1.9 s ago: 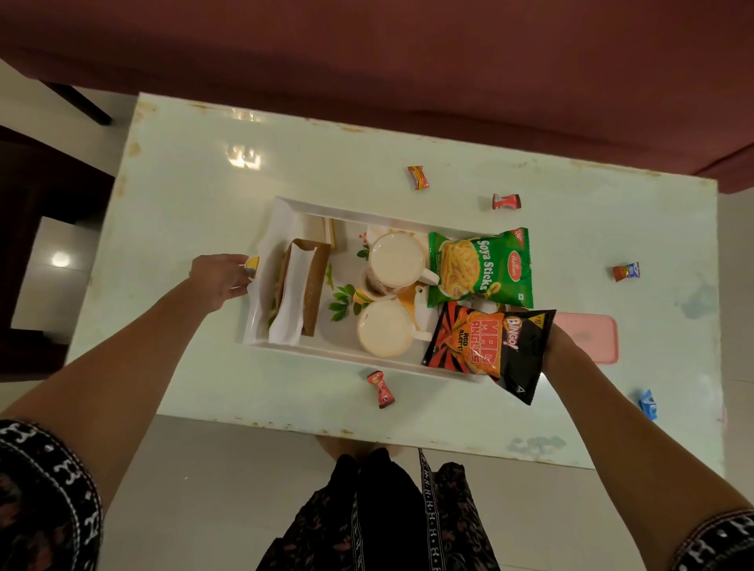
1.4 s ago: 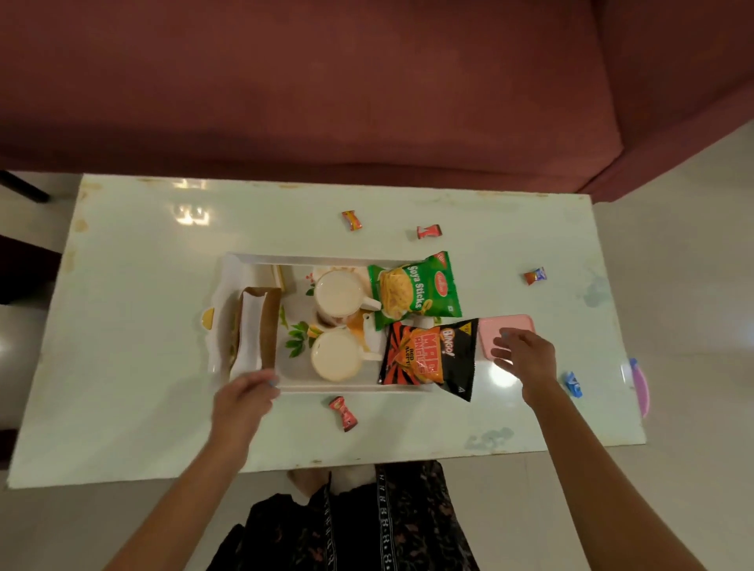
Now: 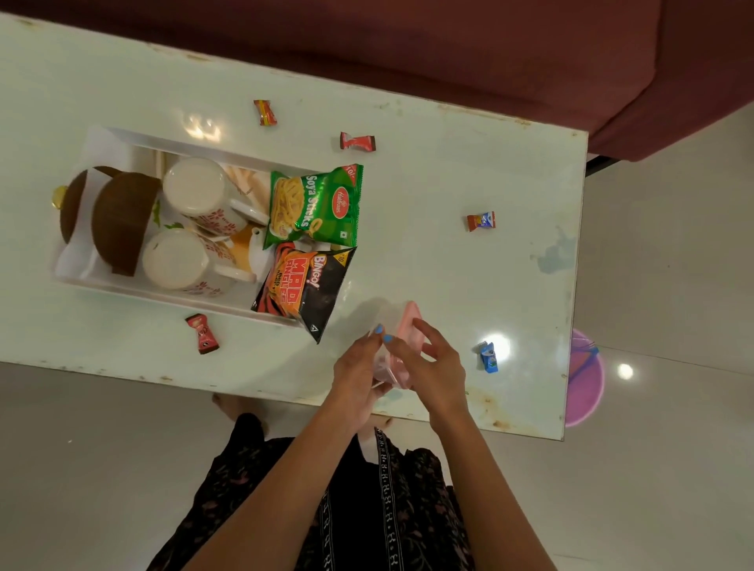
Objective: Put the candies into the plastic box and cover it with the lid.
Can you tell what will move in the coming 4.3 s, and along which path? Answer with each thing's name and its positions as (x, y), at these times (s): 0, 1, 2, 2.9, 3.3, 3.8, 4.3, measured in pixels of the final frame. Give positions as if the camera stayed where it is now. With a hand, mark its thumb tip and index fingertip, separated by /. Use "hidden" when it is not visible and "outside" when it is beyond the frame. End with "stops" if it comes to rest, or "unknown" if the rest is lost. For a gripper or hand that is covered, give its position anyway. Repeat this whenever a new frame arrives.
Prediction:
pink plastic lid: (406, 339) (509, 279) stops
clear plastic box: (386, 359) (394, 334) (409, 297) stops
red wrapped candy: (203, 333) (203, 333) (199, 328) (405, 311) (396, 302) (397, 306) (398, 310)
blue wrapped candy: (488, 357) (488, 357) (483, 356) (428, 335) (418, 300) stops
brown and blue wrapped candy: (481, 220) (481, 220) (481, 220) (481, 220) (481, 220) (464, 215) (435, 220)
pinkish-red wrapped candy: (357, 142) (357, 142) (357, 142) (357, 142) (357, 142) (357, 142) (373, 143)
left hand: (384, 330)/(389, 336) (369, 322)/(395, 341) (219, 330)/(171, 335) (400, 312)/(406, 311) (396, 307)/(398, 301) (419, 263)/(429, 256) (361, 134)/(367, 121)
right hand: (384, 332)/(410, 316) (455, 290)/(475, 291) (457, 364)/(475, 348) (429, 336)/(423, 322) (450, 287)/(452, 271) (453, 237)/(456, 217) (449, 246)/(432, 239)

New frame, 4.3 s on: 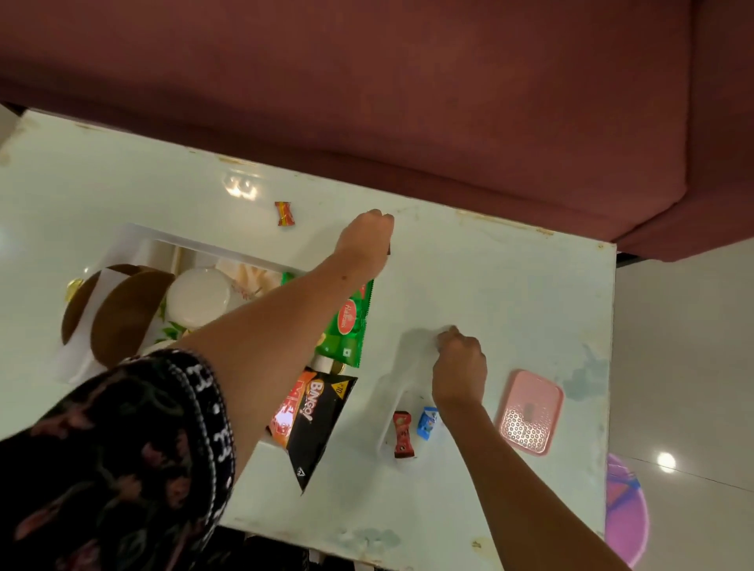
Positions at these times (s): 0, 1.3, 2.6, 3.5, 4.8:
pink plastic lid: (530, 411) (530, 411) (530, 411) (533, 400) (425, 417)
clear plastic box: (411, 429) (411, 429) (411, 429) (411, 429) (396, 447)
brown and blue wrapped candy: (449, 332) (427, 424) hidden (429, 418) hidden
pinkish-red wrapped candy: (388, 248) hidden (386, 419) hidden hidden
orange wrapped candy: (284, 213) (284, 213) (296, 227) (413, 428) hidden
left hand: (374, 243)/(382, 229) (409, 412)/(410, 402) (303, 238)/(299, 228) (409, 430)/(420, 386) (374, 438)/(387, 426)
right hand: (463, 365)/(445, 352) (443, 425)/(431, 412) (389, 298)/(388, 287) (507, 412)/(532, 402) (382, 439)/(451, 418)

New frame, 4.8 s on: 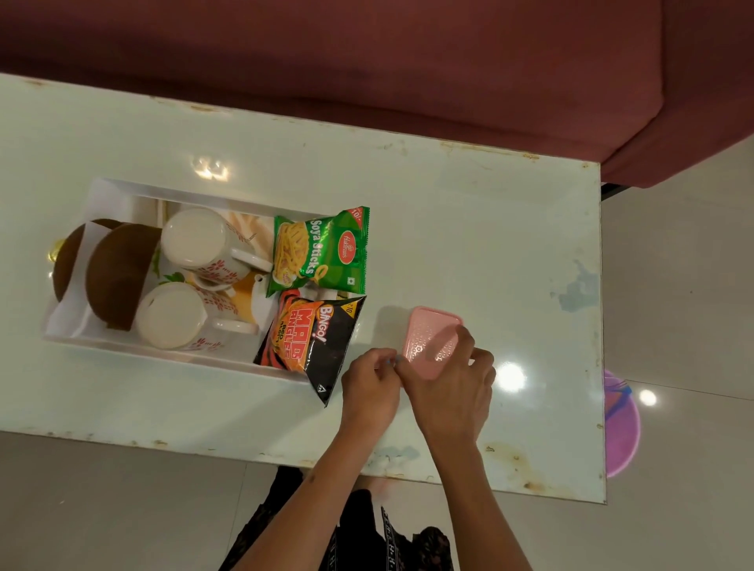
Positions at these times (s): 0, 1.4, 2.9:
pink plastic lid: (431, 341) (424, 369) (424, 339)
clear plastic box: (408, 367) (422, 387) (422, 351)
left hand: (386, 360)/(397, 350) (411, 405)/(402, 320) (368, 428)/(372, 407)
right hand: (394, 357)/(457, 334) (435, 420)/(437, 326) (442, 358)/(444, 351)

